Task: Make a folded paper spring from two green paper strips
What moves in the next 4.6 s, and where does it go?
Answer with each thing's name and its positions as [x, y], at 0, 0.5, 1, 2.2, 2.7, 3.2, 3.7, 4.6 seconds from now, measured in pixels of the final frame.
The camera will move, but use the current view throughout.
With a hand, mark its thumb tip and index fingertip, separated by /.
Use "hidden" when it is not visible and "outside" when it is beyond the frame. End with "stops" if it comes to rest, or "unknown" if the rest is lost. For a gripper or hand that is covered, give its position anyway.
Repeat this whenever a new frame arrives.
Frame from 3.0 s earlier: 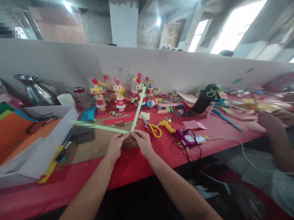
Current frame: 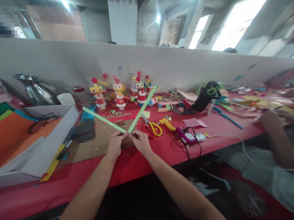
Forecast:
joined green paper strips: [128, 133] [130, 132] [131, 133] [128, 132] [128, 132] [128, 132] [127, 133] [122, 128]
left hand: [130, 133]/[128, 133] [130, 133]/[129, 133] [129, 132]/[131, 131] [129, 132]/[128, 132] [128, 132]/[127, 135] [130, 132]/[128, 133] [129, 132]/[127, 135] [123, 128]/[123, 128]
right hand: [129, 135]/[130, 138] [131, 134]/[131, 138] [133, 133]/[129, 132] [130, 134]/[129, 135] [130, 134]/[129, 136] [131, 133]/[130, 136] [129, 135]/[129, 139] [125, 128]/[125, 132]

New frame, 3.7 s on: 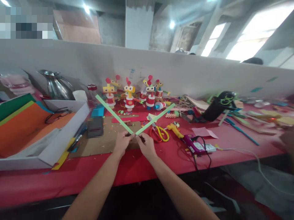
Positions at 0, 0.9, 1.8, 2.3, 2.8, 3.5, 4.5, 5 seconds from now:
joined green paper strips: [135, 134] [131, 128] [130, 133] [131, 133] [133, 134] [128, 130] stops
left hand: [137, 134]/[134, 136] [132, 128]/[131, 129] [130, 132]/[129, 132] [132, 134]/[131, 131] [130, 134]/[131, 132] [129, 132]/[128, 128] [129, 131]/[127, 131] [132, 133]/[131, 134]
right hand: [137, 136]/[136, 140] [133, 129]/[133, 132] [132, 132]/[132, 135] [133, 132]/[133, 135] [133, 132]/[133, 136] [128, 136]/[127, 131] [132, 131]/[130, 134] [132, 132]/[132, 135]

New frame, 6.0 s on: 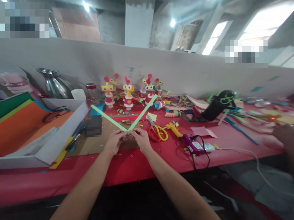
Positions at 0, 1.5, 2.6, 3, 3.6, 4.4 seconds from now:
left hand: [129, 132]/[128, 132] [129, 132]/[128, 133] [127, 129]/[124, 128] [128, 130]/[126, 126] [131, 131]/[126, 124] [130, 131]/[127, 128]

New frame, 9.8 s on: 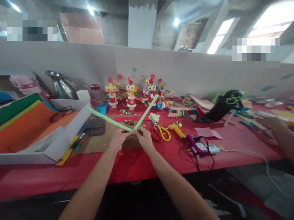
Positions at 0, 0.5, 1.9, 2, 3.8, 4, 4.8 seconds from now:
right hand: [135, 131]/[135, 134] [134, 131]/[133, 132] [135, 130]/[134, 130] [135, 130]/[133, 131] [136, 129]/[134, 130] [136, 129]/[134, 130] [133, 132]/[131, 130]

